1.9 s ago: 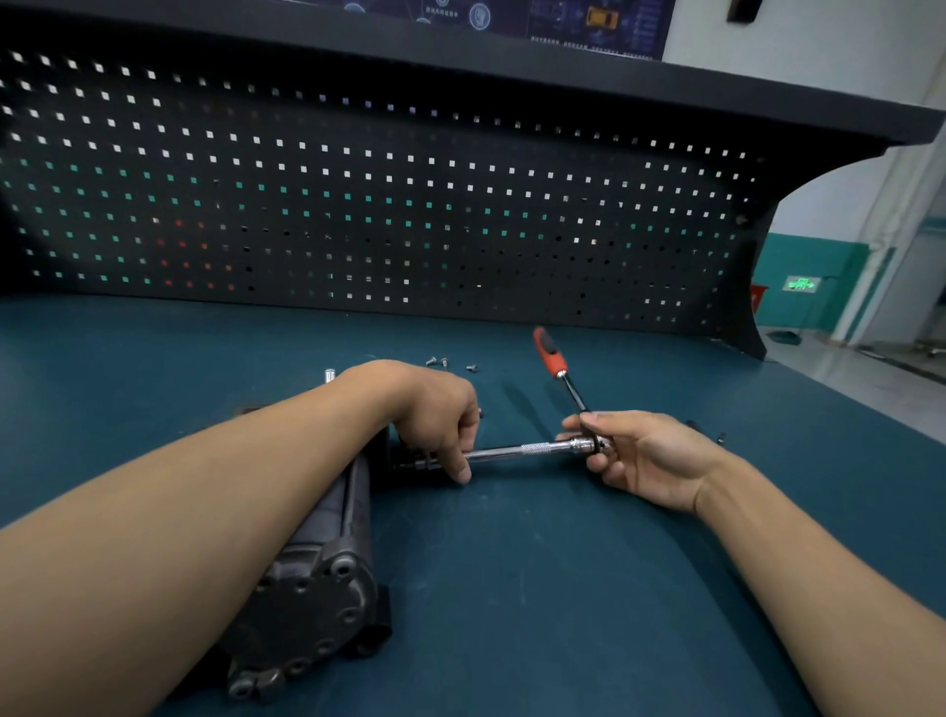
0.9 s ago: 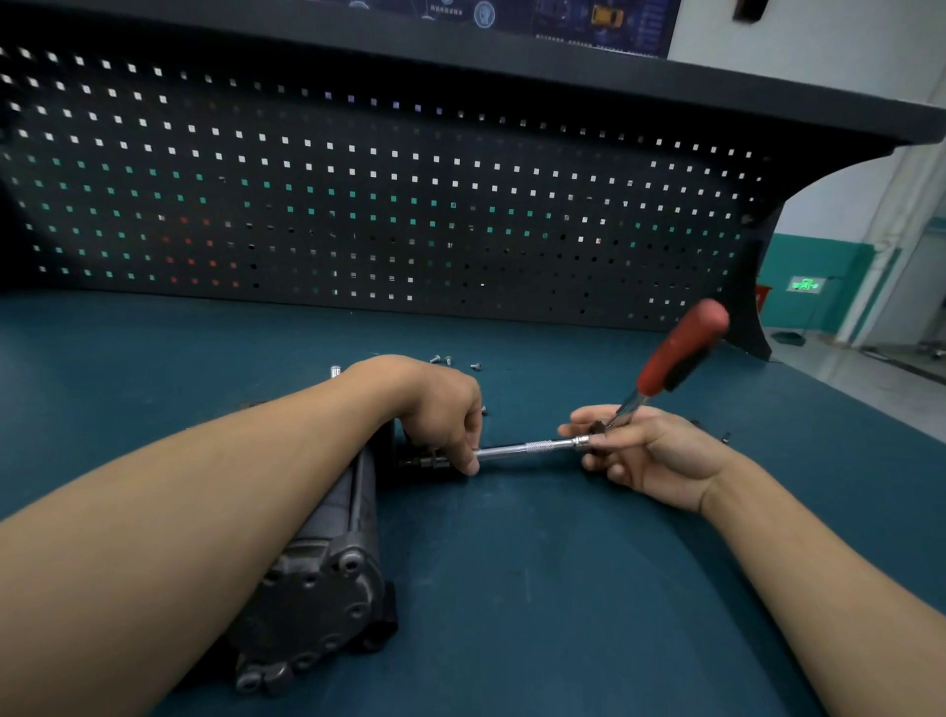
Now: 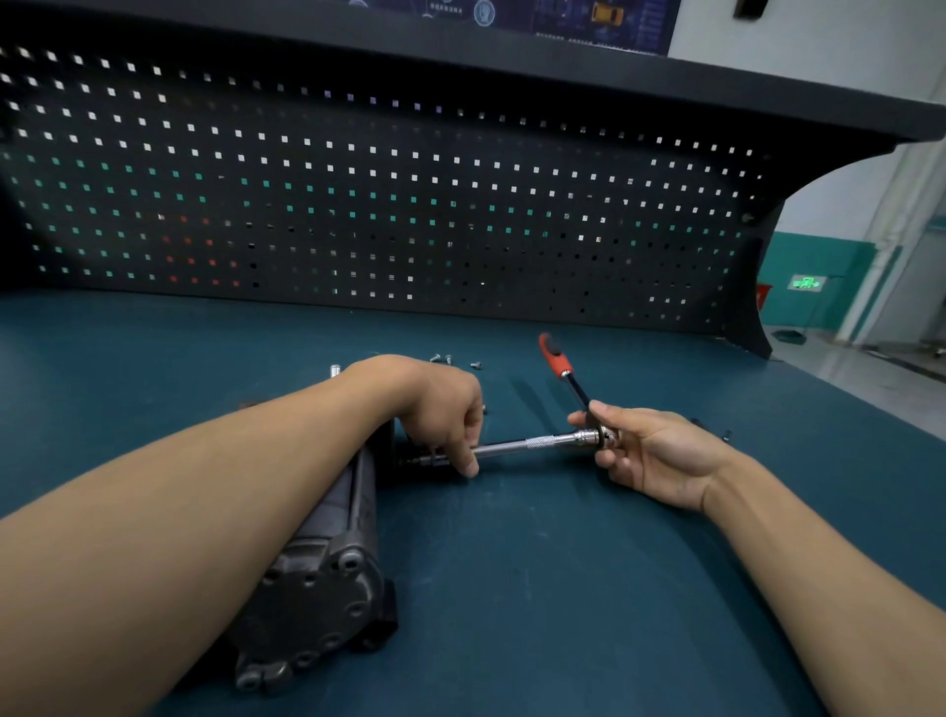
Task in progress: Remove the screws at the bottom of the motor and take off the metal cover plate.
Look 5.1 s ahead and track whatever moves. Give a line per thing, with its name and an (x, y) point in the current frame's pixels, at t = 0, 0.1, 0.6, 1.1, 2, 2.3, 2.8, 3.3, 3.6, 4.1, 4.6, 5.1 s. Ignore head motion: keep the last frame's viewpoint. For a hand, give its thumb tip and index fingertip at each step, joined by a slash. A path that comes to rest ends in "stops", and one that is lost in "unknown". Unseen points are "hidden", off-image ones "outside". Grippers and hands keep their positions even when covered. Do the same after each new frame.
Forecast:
right hand: (588, 410)/(566, 426) (589, 421)/(568, 419) (598, 466)/(596, 435) (588, 423)/(572, 419) (586, 425)/(568, 412) (591, 463)/(600, 440) (589, 444)/(564, 424) (591, 386)/(576, 414) (592, 416)/(570, 417) (600, 467)/(600, 436) (597, 463)/(573, 419) (583, 412)/(565, 420)

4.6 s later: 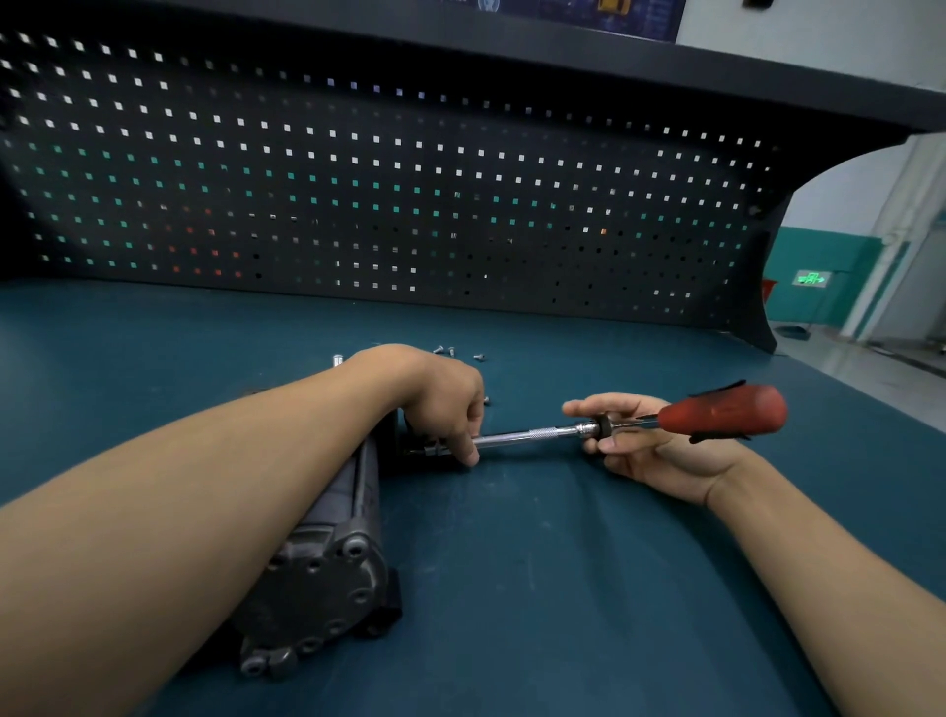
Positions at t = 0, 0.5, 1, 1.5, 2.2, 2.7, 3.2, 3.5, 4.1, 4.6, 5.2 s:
right hand: (601, 454)/(577, 410) (587, 404)/(569, 411) (583, 397)/(574, 424) (595, 440)/(589, 411) (583, 409)/(571, 412) (578, 408)/(571, 425) (584, 421)/(570, 412) (592, 447)/(581, 414) (591, 453)/(573, 433) (576, 404)/(566, 424) (581, 444)/(591, 426)

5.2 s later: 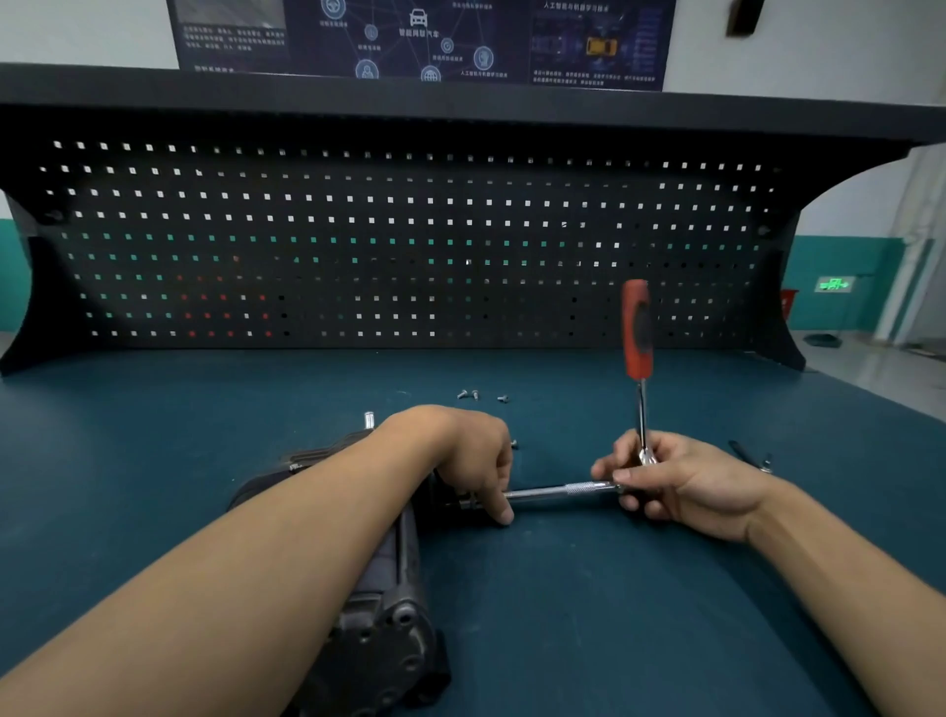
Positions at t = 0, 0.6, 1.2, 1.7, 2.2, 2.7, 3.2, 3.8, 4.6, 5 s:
left hand: (511, 518)/(491, 495) (517, 502)/(492, 494) (517, 511)/(491, 491) (516, 517)/(492, 492) (521, 501)/(509, 501) (519, 501)/(499, 496) (517, 506)/(498, 495) (517, 504)/(500, 500) (515, 508)/(500, 495) (515, 506)/(497, 491)
right hand: (614, 486)/(622, 466) (609, 477)/(610, 466) (601, 440)/(597, 464) (606, 463)/(607, 462) (617, 502)/(642, 489) (601, 473)/(594, 475) (603, 433)/(594, 473) (616, 502)/(636, 485) (594, 428)/(593, 473) (592, 450)/(604, 469)

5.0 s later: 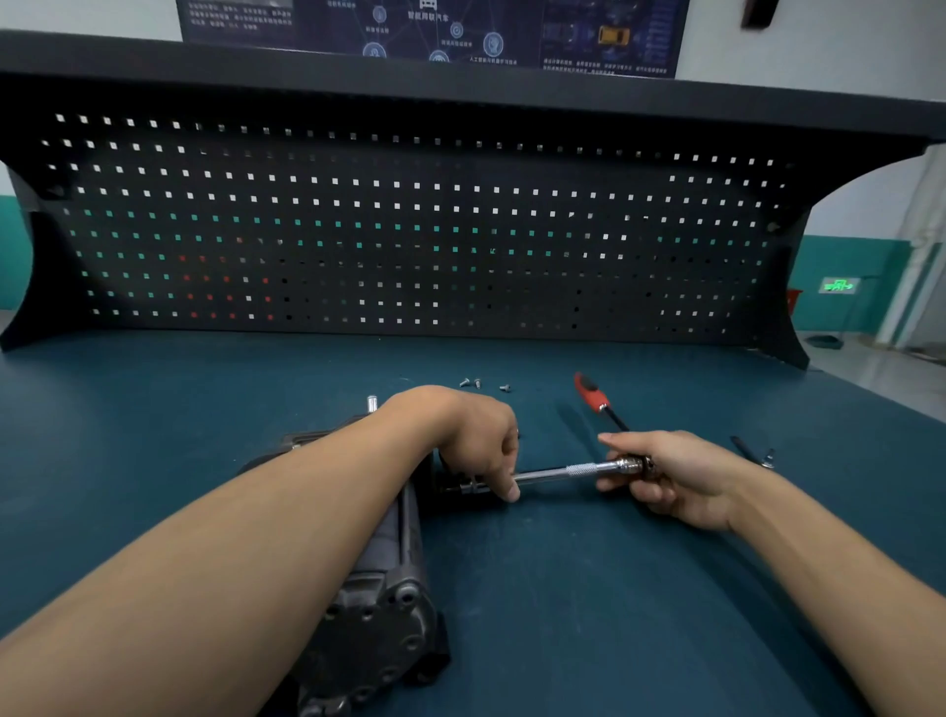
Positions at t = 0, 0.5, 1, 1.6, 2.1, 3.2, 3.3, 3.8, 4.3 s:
red-handled ratchet wrench with extension bar: (624, 464) (634, 479) (613, 470) (623, 467) (665, 470) (634, 471) stops
left hand: (516, 494)/(499, 478) (516, 508)/(493, 486) (493, 505)/(476, 487) (458, 491)/(486, 480) (448, 490)/(479, 495) (476, 452)/(478, 474) (484, 463)/(479, 480) (491, 482)/(496, 485) (506, 488)/(505, 481)
right hand: (594, 441)/(606, 460) (611, 478)/(618, 475) (608, 482)/(615, 481) (613, 467)/(605, 462) (640, 437)/(634, 454) (610, 436)/(604, 449) (608, 437)/(603, 450) (607, 438)/(602, 451) (607, 454)/(609, 468)

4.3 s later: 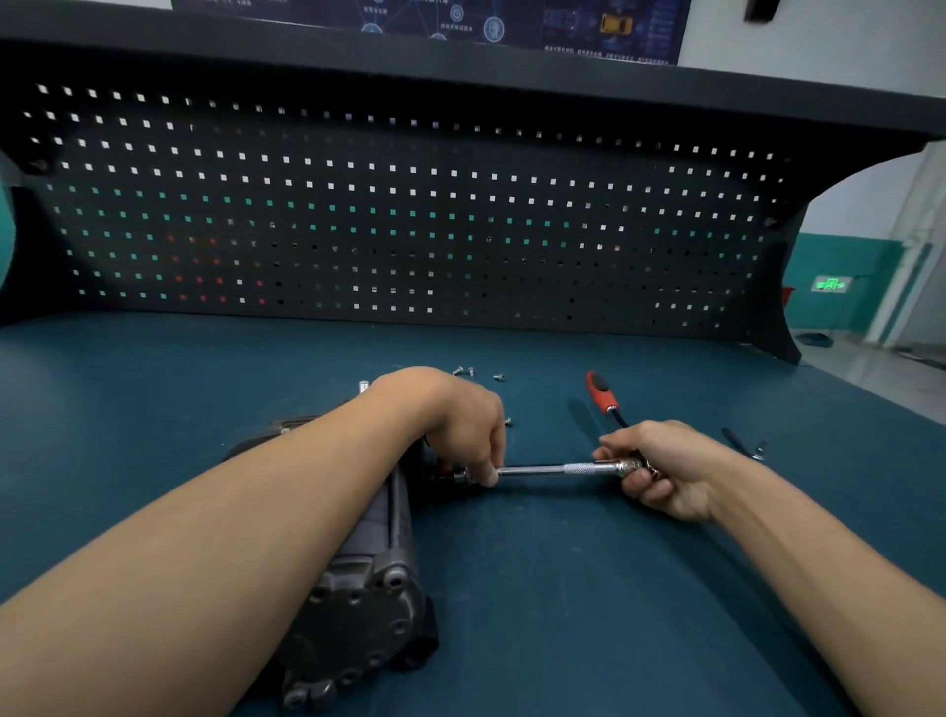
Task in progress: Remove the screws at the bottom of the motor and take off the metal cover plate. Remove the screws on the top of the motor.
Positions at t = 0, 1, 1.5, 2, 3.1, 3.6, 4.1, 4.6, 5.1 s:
red-handled ratchet wrench with extension bar: (624, 466) (606, 458) (626, 473) (628, 467) (659, 450) (666, 452) (667, 454) (655, 451) (664, 441)
small metal screw: hidden hidden hidden hidden hidden (487, 416) (500, 425) (472, 428) (479, 430)
left hand: (498, 476)/(497, 469) (491, 489)/(476, 464) (492, 492)/(473, 469) (447, 494)/(465, 472) (467, 401)/(498, 401) (482, 417)/(497, 401) (497, 420)/(507, 419) (483, 427)/(482, 423) (429, 480)/(441, 426)
right hand: (599, 444)/(602, 457) (578, 467)/(584, 468) (581, 418)/(594, 454) (598, 434)/(610, 451) (645, 416)/(650, 427) (656, 425)/(652, 437) (657, 426)/(654, 438) (647, 421)/(646, 432) (658, 414)/(658, 424)

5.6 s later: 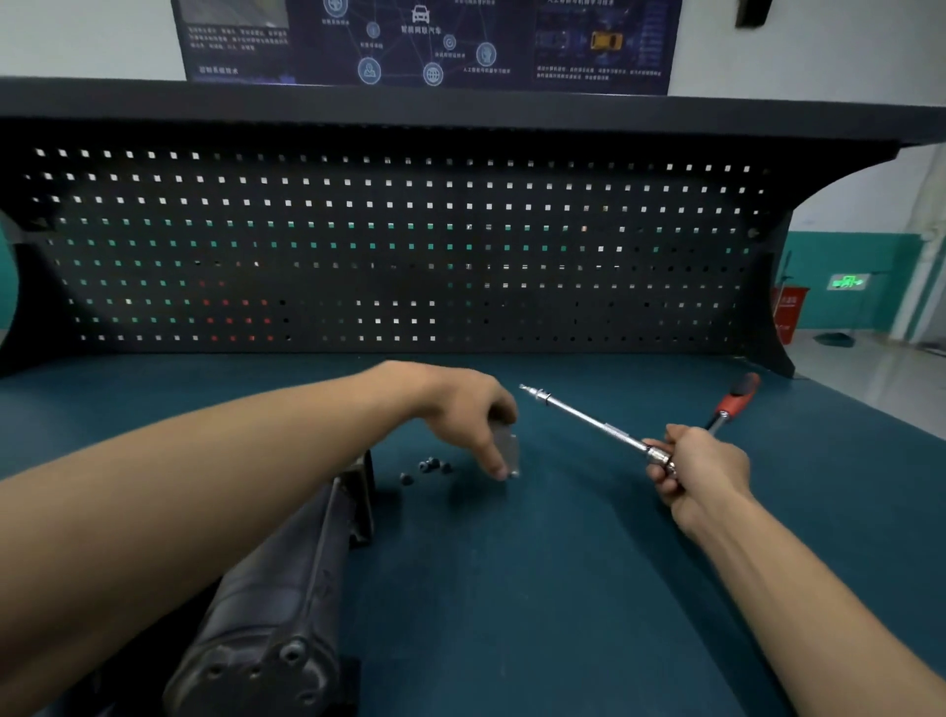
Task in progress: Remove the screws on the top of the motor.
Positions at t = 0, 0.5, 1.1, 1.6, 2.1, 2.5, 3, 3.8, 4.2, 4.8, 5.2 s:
red-handled ratchet wrench with extension bar: (664, 457) (652, 458) (616, 454) (587, 448) (572, 508) (586, 502) (571, 481) (566, 492) (554, 487) (552, 498) (544, 474)
gray and black motor assembly: (254, 587) (254, 587) (226, 598) (204, 597) (180, 552) (189, 567) (175, 558) (182, 557) (177, 555) stops
square metal cover plate: (504, 446) (524, 474) stops
left hand: (506, 475)/(510, 417) (460, 437)/(435, 405) (268, 480)/(280, 458) (184, 483)/(166, 497) (117, 486)/(25, 530) (251, 402)/(245, 379) (348, 468)/(350, 481) (339, 462)/(348, 478) (364, 480)/(353, 482) (384, 473)/(389, 470) (377, 461)/(378, 474)
right hand: (667, 435)/(663, 442) (659, 437)/(652, 444) (616, 429)/(616, 437) (581, 414)/(583, 425) (554, 466)/(555, 481) (563, 456)/(562, 473) (549, 432)/(546, 448) (545, 433)/(546, 451) (564, 394)/(543, 449) (524, 449)/(542, 472) (527, 419)/(573, 440)

